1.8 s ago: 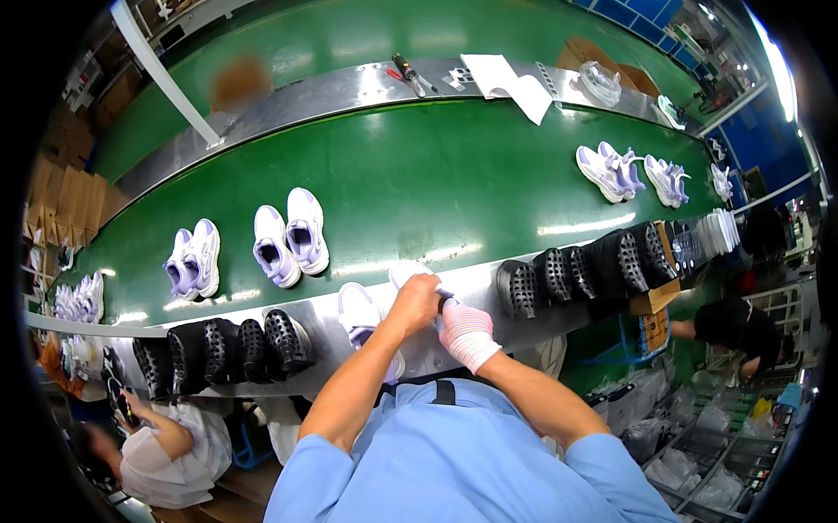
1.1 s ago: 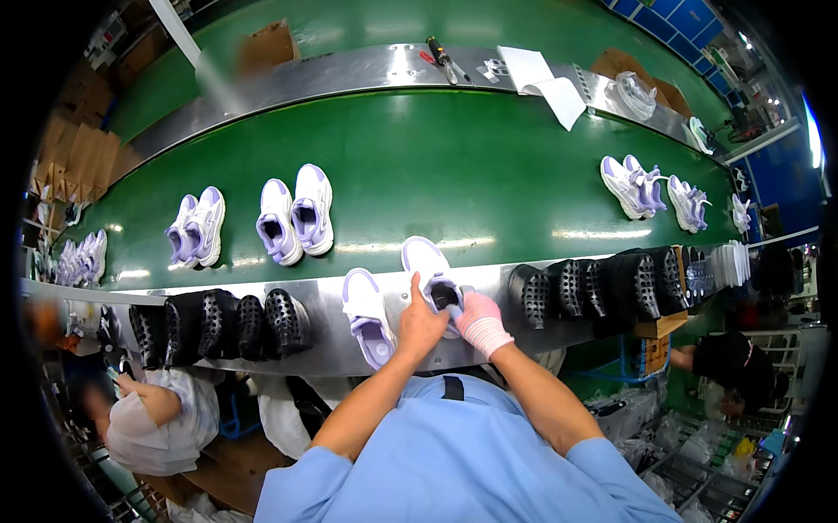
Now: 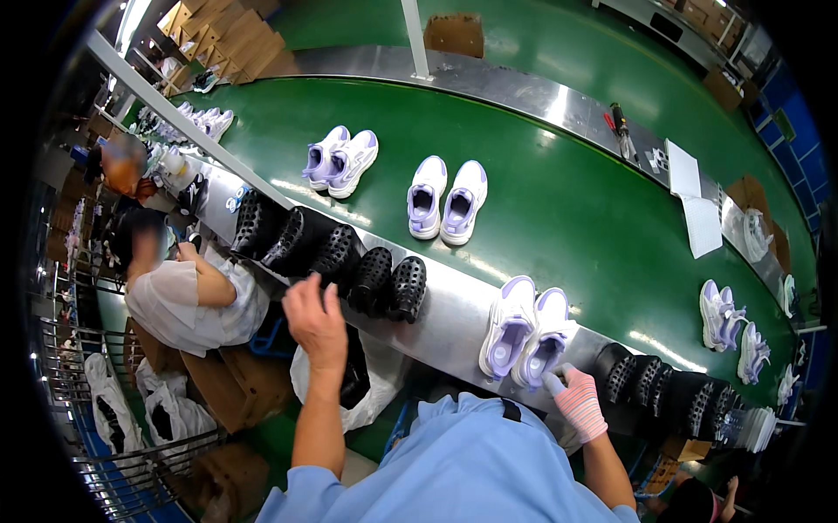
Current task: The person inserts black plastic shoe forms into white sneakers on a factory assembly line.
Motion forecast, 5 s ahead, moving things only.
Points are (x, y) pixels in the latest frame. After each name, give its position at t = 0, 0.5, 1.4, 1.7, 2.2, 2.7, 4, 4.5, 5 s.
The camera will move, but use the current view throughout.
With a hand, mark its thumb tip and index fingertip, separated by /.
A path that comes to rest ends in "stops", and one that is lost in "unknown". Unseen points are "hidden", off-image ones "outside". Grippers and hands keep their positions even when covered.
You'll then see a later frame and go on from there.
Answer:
white and lavender sneaker: (508, 327) (508, 327) (519, 314) (507, 316) (504, 314) (505, 317) (486, 314) (492, 338) (481, 345)
black perforated plastic shoe form: (334, 255) (447, 258) (513, 367) (514, 344) (503, 331) (498, 333) hidden hidden hidden
left hand: (332, 288)/(316, 277) (422, 314)/(406, 288) (517, 322)/(511, 313) (510, 324)/(508, 316) (511, 325)/(515, 317) (478, 338)/(490, 312) (481, 353)/(482, 347) (472, 370)/(459, 345) (447, 361)/(449, 328)
right hand: (545, 377)/(551, 376) (482, 328)/(474, 313) (515, 384)/(532, 393) (523, 364)/(535, 367) (501, 345)/(510, 345) (496, 338)/(513, 345) (531, 306)/(521, 313) (504, 340)/(499, 333) (500, 364)/(498, 355)

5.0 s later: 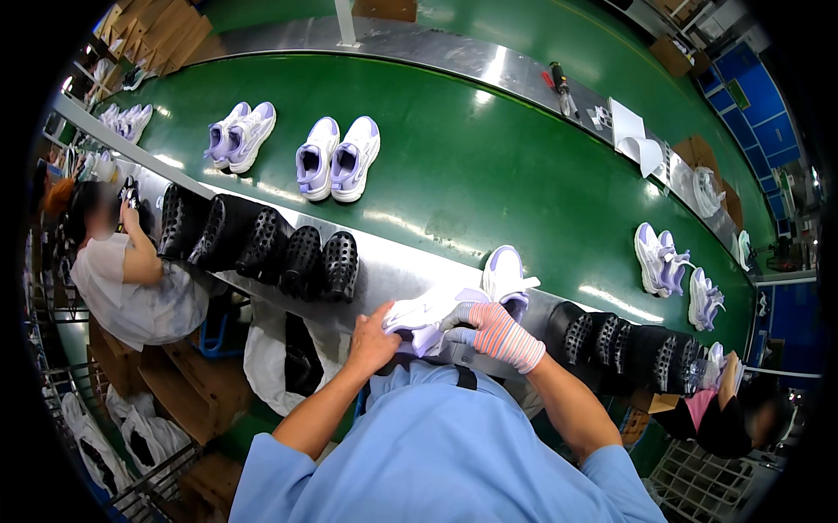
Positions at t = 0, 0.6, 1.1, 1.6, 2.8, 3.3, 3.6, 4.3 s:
white and lavender sneaker: (426, 319) (397, 338) (397, 346) (424, 289) (433, 287) stops
left hand: (394, 339)/(390, 304) (375, 341)/(395, 308) (380, 347)/(397, 316) (404, 331)/(389, 318) (461, 326)/(458, 318) (461, 318)/(454, 314) (499, 326)/(481, 321) (476, 313)/(458, 317)
right hand: (448, 339)/(445, 328) (418, 350)/(419, 342) (411, 353)/(415, 345) (424, 320)/(439, 311) (481, 330)/(500, 322) (475, 323)/(480, 302) (479, 330)/(486, 330) (476, 323)/(477, 322)

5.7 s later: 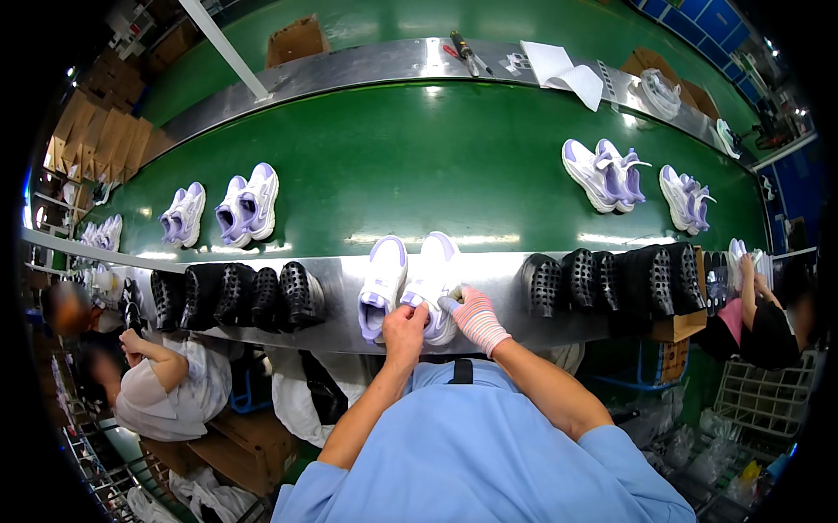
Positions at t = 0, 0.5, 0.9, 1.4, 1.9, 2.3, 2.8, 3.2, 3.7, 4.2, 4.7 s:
white and lavender sneaker: (433, 284) (437, 282) (436, 279) (414, 277) (387, 202) (354, 180) stops
white and lavender sneaker: (382, 286) (382, 286) (382, 286) (375, 279) (348, 205) (315, 184) stops
white and lavender sneaker: (619, 173) (619, 173) (619, 173) (619, 173) (619, 173) (613, 167) (537, 158) (443, 260) (450, 270) stops
white and lavender sneaker: (591, 177) (591, 177) (591, 177) (591, 177) (591, 177) (580, 171) (508, 170) (404, 278) (399, 283) (389, 278) (389, 278)
black perforated plastic shoe form: hidden hidden hidden hidden hidden hidden hidden hidden (633, 283) (576, 321) (476, 318)
left hand: (423, 306)/(426, 314) (425, 312)/(416, 308) (429, 310)/(424, 303) (391, 339)/(398, 325) (384, 245)/(373, 233) (352, 262)/(350, 249) (425, 289)/(416, 268) (409, 310)/(397, 266) (431, 279)/(432, 264) (505, 321)/(502, 252) (454, 266)/(441, 216)
right hand: (443, 301)/(452, 301) (447, 310)/(458, 297) (446, 311)/(459, 309) (432, 310)/(440, 305) (497, 231)/(510, 227) (610, 217)/(613, 206) (528, 196)/(539, 195) (428, 332)/(438, 316) (598, 314)/(623, 308) (572, 342)/(594, 323) (485, 336)/(494, 344)

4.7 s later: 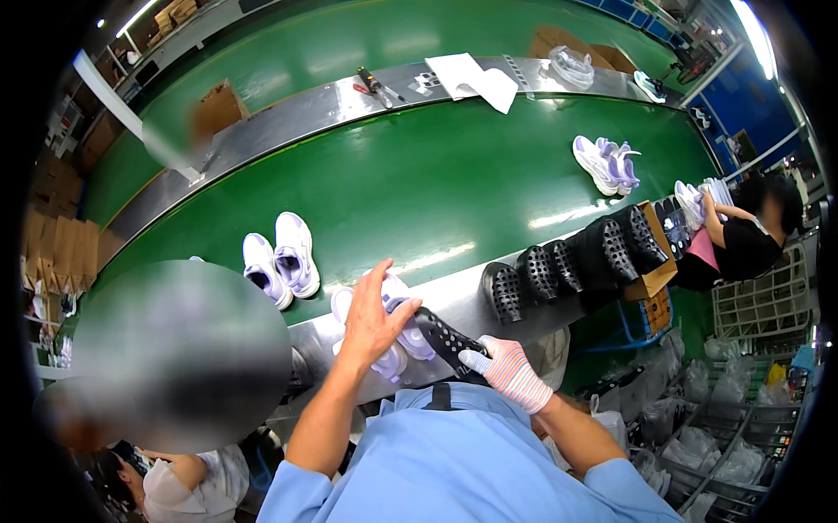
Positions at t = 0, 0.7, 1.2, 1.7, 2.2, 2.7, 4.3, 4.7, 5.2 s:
white and lavender sneaker: (406, 318) (417, 304) (420, 296) (416, 315) (408, 321) stops
white and lavender sneaker: (361, 332) (361, 332) (361, 332) (373, 325) (374, 325) (374, 325) (374, 324) (375, 320) (379, 317)
black perforated plastic shoe form: (449, 343) (437, 316) (430, 309) (427, 323) hidden hidden hidden hidden hidden
black perforated plastic shoe form: hidden (222, 383) (222, 383) (222, 383) (222, 383) (339, 329) (394, 329) (388, 332) hidden
left hand: (414, 302)/(388, 260) (425, 309)/(424, 303) (425, 319)/(397, 290) (388, 352)/(376, 338) (228, 405)/(206, 404) (346, 389)/(317, 371) (373, 325)/(375, 316) (381, 348)/(362, 331) (372, 340)/(361, 323)
right hand: (463, 356)/(475, 360) (438, 336)/(445, 322) (436, 314)/(444, 309) (427, 326)/(436, 316) (420, 367)/(429, 359) (336, 347)/(329, 350) (403, 346)/(408, 340) (392, 344)/(408, 338) (390, 339)/(406, 330)

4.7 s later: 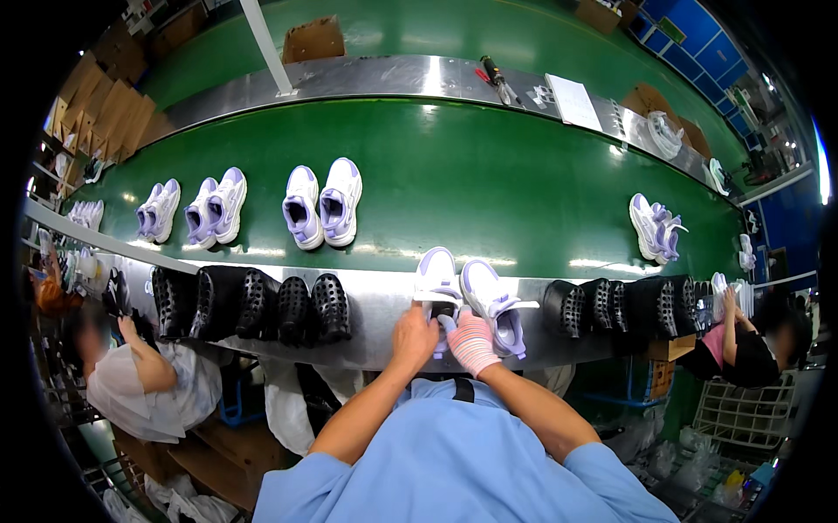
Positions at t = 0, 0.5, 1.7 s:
right hand: (444, 323)/(460, 322) (442, 317)/(458, 314) (448, 317)/(443, 306)

